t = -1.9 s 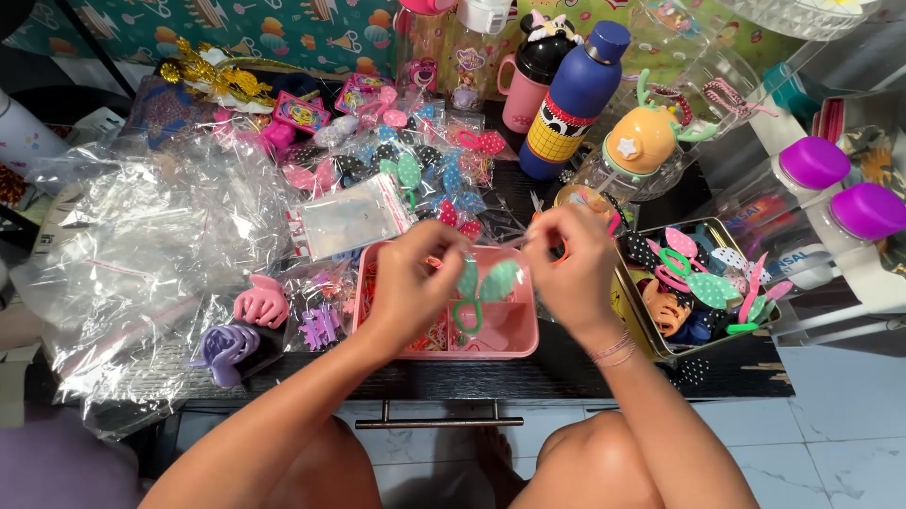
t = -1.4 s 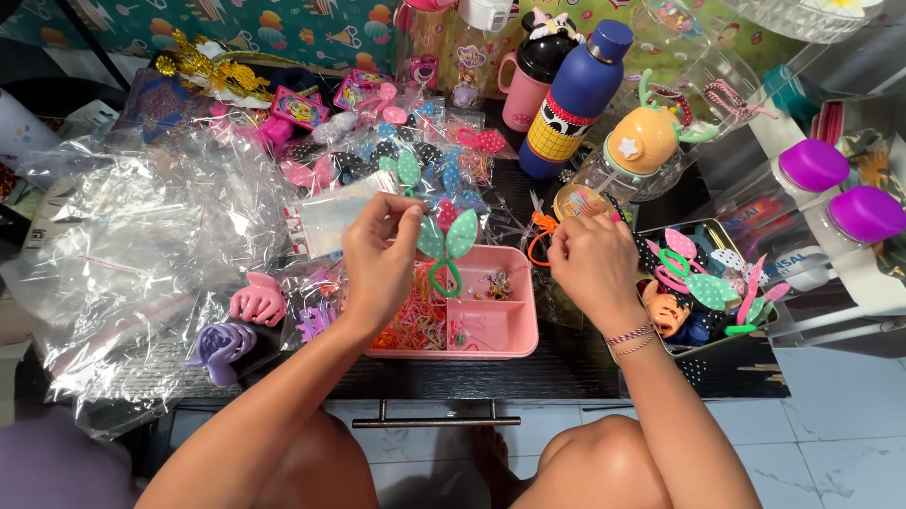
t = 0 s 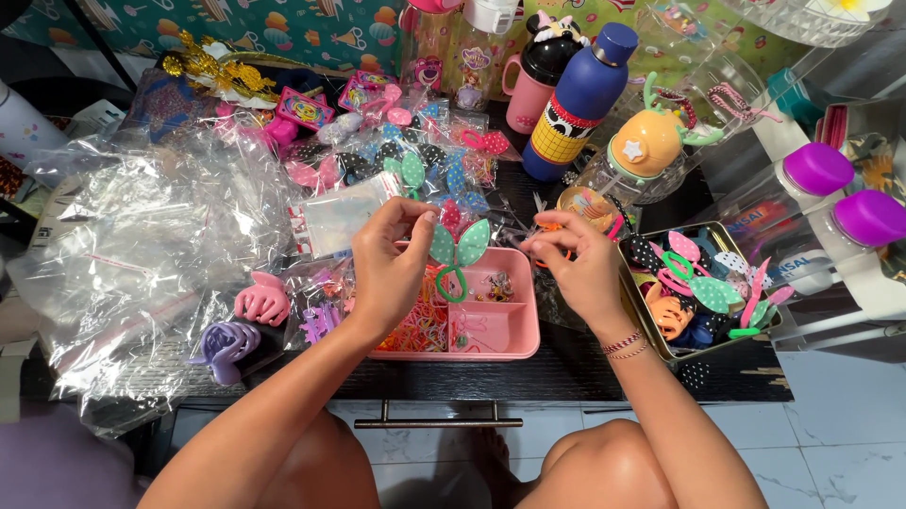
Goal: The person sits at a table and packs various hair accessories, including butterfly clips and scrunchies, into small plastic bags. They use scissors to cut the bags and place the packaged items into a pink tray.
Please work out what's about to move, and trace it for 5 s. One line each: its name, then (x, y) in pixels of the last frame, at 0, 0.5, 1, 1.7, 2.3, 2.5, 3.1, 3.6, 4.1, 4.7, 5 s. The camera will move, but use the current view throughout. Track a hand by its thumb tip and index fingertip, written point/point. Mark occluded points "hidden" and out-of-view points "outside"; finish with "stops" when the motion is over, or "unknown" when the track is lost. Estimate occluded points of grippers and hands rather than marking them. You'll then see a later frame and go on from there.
green polka-dot bow hair tie in clear bag: (456, 254) (455, 255) (456, 256) (457, 258) (460, 259) (458, 259) (459, 262) (487, 270) (482, 281) (488, 281) (494, 293)
left hand: (426, 217)/(434, 213) (427, 215)/(435, 213) (429, 217)/(437, 215) (428, 219)/(438, 217) (430, 220)/(440, 218) (430, 221)/(440, 218) (432, 221)/(442, 219) (465, 237)/(468, 233) (469, 243)/(473, 239) (456, 244)/(472, 249) (487, 268)/(487, 270)
right hand: (537, 244)/(537, 217) (540, 260)/(528, 233) (573, 246)/(546, 221) (555, 239)/(530, 248) (577, 204)/(535, 191) (539, 218)/(540, 200) (577, 258)/(561, 226) (506, 245)/(501, 244) (492, 258)/(505, 248) (525, 253)/(519, 253) (520, 252)/(510, 239)

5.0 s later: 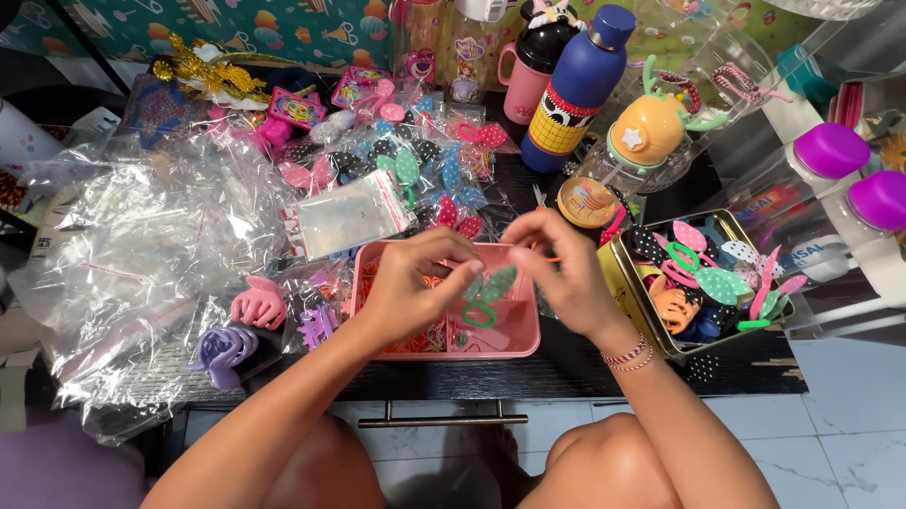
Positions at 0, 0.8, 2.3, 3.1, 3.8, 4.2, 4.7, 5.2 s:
green polka-dot bow hair tie in clear bag: (486, 294) (482, 314) (359, 142) stops
stack of small clear plastic bags: (350, 215) (350, 215) (350, 215) (386, 219) (389, 227) (329, 222) (319, 243) (319, 243)
small clear plastic bag: hidden hidden hidden hidden (413, 214) (441, 204) (473, 232) (469, 246)
left hand: (479, 268)/(480, 269) (496, 276)/(487, 275) (363, 204)/(355, 172) (418, 267)/(378, 185) (412, 275)/(364, 196) (376, 208)/(318, 167) (466, 225)/(457, 230) (454, 224)/(432, 225)
right hand: (513, 250)/(503, 236) (495, 275)/(506, 294) (490, 262)/(502, 274) (401, 217)/(411, 210) (440, 186)/(438, 190) (484, 195)/(484, 185) (486, 218)/(487, 212) (481, 215)/(484, 223)

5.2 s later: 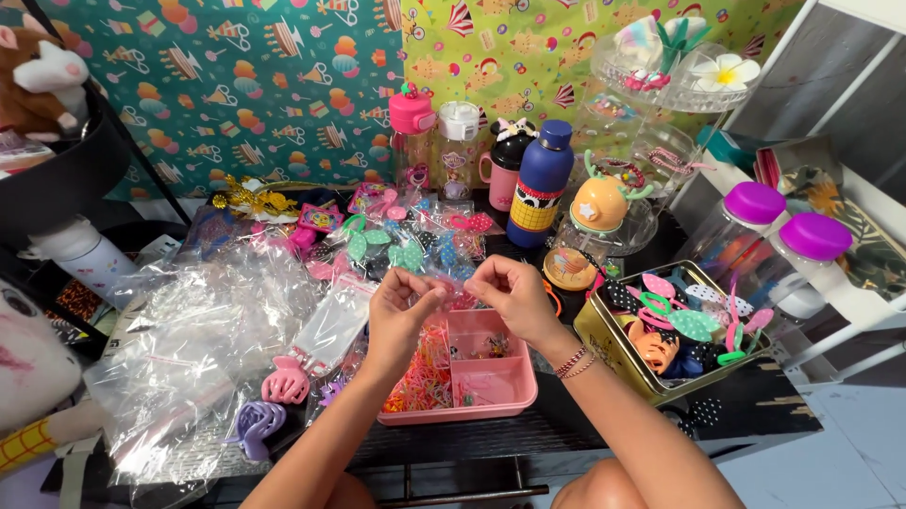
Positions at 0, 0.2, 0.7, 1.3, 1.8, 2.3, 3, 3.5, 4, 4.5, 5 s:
small clear plastic bag: (459, 308) (470, 327) (453, 315) (440, 302) (454, 304) (459, 303) (447, 289) (446, 290) (444, 290) (435, 285) (436, 290)
left hand: (444, 291)/(426, 293) (458, 301)/(447, 277) (445, 293)/(447, 293) (434, 286)/(441, 295) (446, 287)/(452, 292) (450, 286)/(460, 289) (440, 281)/(438, 290) (442, 283)/(443, 287) (432, 288)/(432, 292) (421, 283)/(424, 291) (420, 283)/(425, 285)
right hand: (466, 282)/(469, 288) (473, 277)/(476, 286) (453, 306)/(454, 290) (449, 299)/(446, 286) (465, 301)/(457, 286) (472, 307)/(469, 301) (461, 291)/(461, 297) (457, 310)/(455, 312) (466, 289)/(454, 296) (461, 294)/(437, 271) (459, 291)/(419, 279)

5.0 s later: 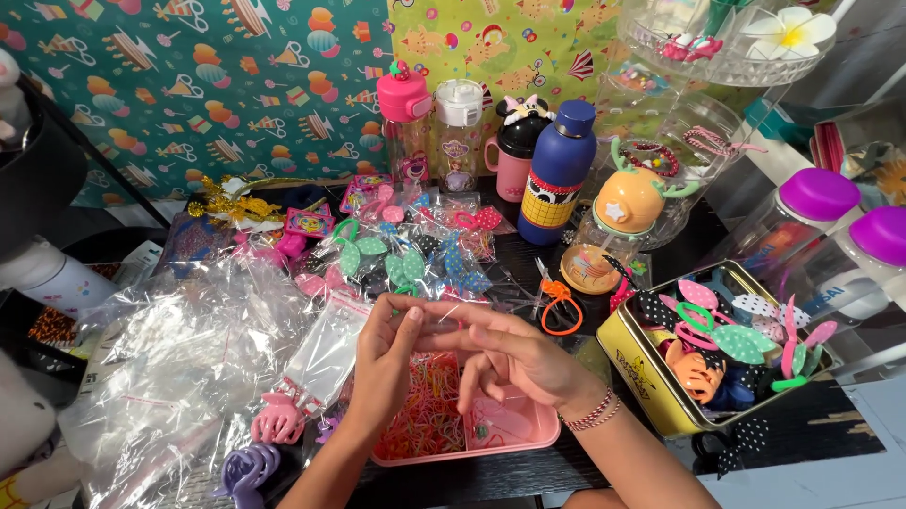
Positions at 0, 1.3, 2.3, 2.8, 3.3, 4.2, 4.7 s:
small clear plastic bag: (439, 322) (495, 320) (481, 317) (502, 313) (504, 313) (454, 317) (453, 322)
black polka-dot bow hair tie: (654, 308) (654, 308) (654, 308) (664, 306) (661, 257) (487, 262) (459, 280)
left hand: (419, 312)/(426, 312) (470, 357)/(483, 298) (481, 360)/(466, 307) (505, 356)/(486, 302) (502, 353)/(480, 295) (461, 341)/(436, 289) (461, 335)/(432, 289)
right hand: (466, 332)/(418, 309) (496, 295)/(461, 334) (619, 264)/(604, 245) (655, 319)/(656, 310) (662, 287)/(665, 244) (485, 285)/(497, 282) (472, 297)/(462, 299)

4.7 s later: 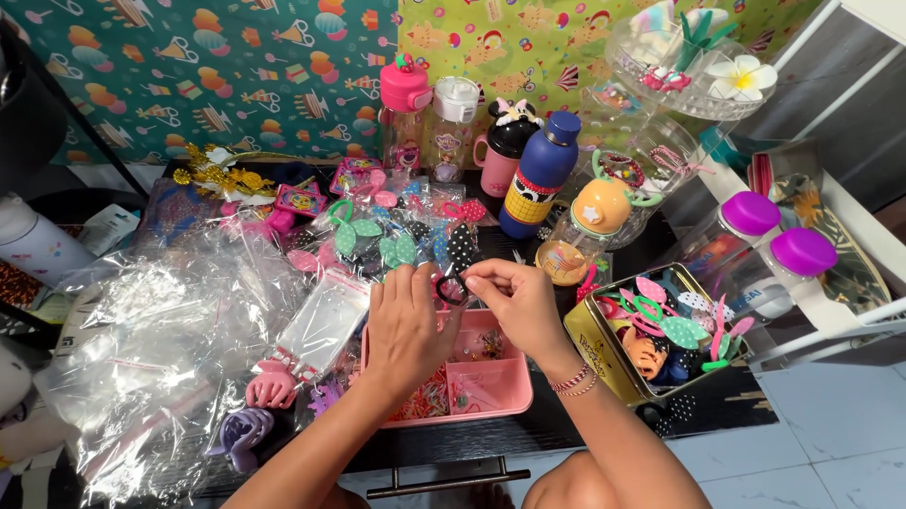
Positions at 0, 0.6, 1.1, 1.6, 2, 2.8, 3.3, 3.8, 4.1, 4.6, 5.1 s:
small clear plastic bag: (449, 297) (444, 303) (446, 313) (445, 324) (454, 331) (449, 331) (448, 329) (452, 333) (430, 315) stops
black polka-dot bow hair tie: (459, 260) (454, 276) (457, 289) (449, 301) (454, 321) (449, 330) (448, 329) (452, 334) (427, 315) stops
left hand: (453, 309)/(434, 266) (454, 300)/(428, 267) (463, 309)/(443, 278) (447, 304)/(449, 295) (456, 299)/(461, 296) (446, 297)/(446, 292) (450, 299)/(452, 292) (452, 304)/(457, 299) (415, 283)/(420, 280) (401, 280)/(406, 279) (408, 282)/(412, 281)
right hand: (469, 275)/(460, 277) (487, 277)/(478, 268) (439, 306)/(440, 278) (455, 312)/(460, 305) (457, 322)/(464, 315) (464, 291)/(462, 289) (451, 289)/(450, 290) (466, 286)/(471, 300) (504, 278)/(504, 285) (530, 288)/(533, 293) (513, 302)/(520, 315)

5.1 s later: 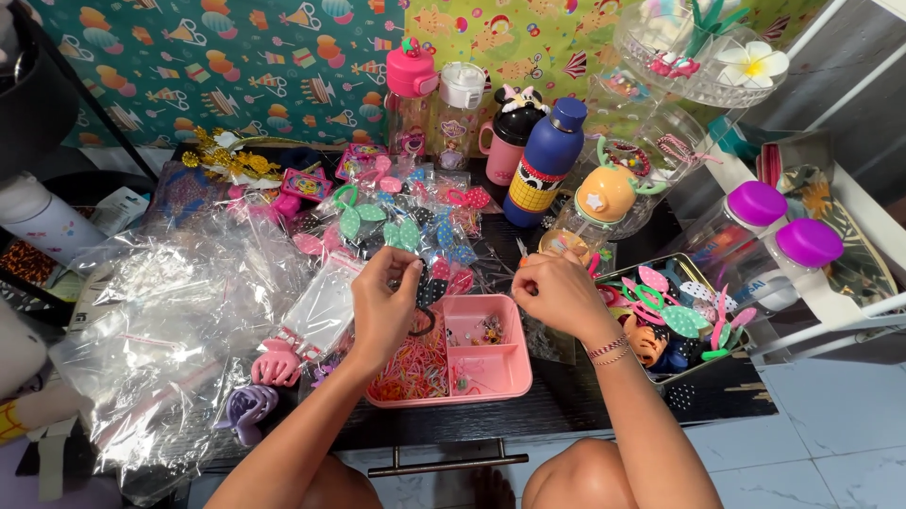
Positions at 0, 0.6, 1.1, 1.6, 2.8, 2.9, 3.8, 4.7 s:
small clear plastic bag: (429, 297) (431, 299) (457, 300) (459, 301) (473, 323) (475, 323) (427, 274) (393, 232)
black polka-dot bow hair tie: (429, 296) (431, 298) (455, 299) (456, 299) (471, 323) (474, 323) (427, 274) (390, 232)
left hand: (414, 265)/(418, 264) (420, 267)/(423, 265) (439, 269)/(434, 264) (436, 271)/(439, 261) (458, 295)/(465, 286) (456, 294)/(451, 276) (407, 252)/(411, 255) (632, 305)/(633, 301)
right hand: (518, 287)/(525, 300) (524, 272)/(520, 296) (470, 279)/(466, 277) (472, 272)/(468, 272) (469, 299)/(463, 297) (471, 294)/(467, 302) (541, 282)/(523, 278) (652, 300)/(640, 298)

